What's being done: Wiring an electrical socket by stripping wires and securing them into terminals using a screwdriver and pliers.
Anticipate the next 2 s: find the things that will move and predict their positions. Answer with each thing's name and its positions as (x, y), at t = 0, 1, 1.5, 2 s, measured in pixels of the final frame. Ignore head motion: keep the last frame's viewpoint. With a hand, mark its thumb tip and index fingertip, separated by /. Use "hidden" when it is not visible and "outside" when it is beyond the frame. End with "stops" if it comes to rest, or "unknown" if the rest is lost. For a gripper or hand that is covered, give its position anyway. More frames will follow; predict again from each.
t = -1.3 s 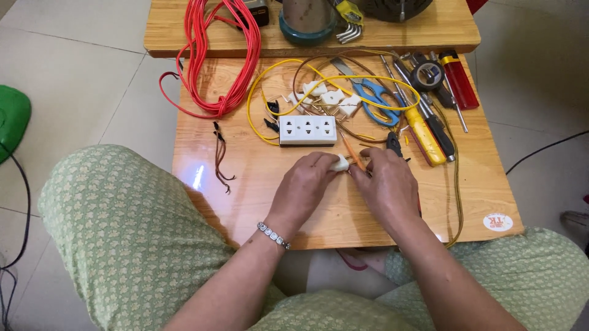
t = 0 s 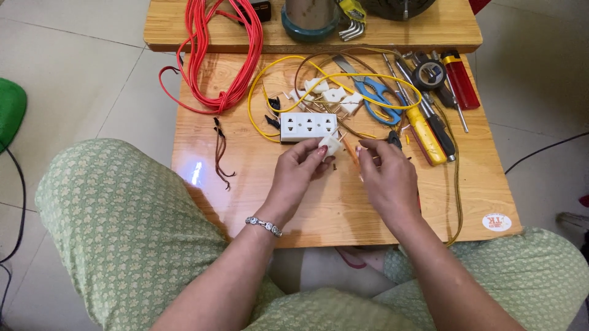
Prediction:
white electrical plug: (330, 145) (340, 168) (340, 162) (339, 163)
left hand: (321, 150)/(323, 141) (348, 185)/(343, 149) (341, 177)/(337, 151) (343, 179)/(339, 154)
right hand: (360, 154)/(361, 144) (341, 168)/(345, 148) (344, 153)/(341, 145) (343, 152)/(340, 152)

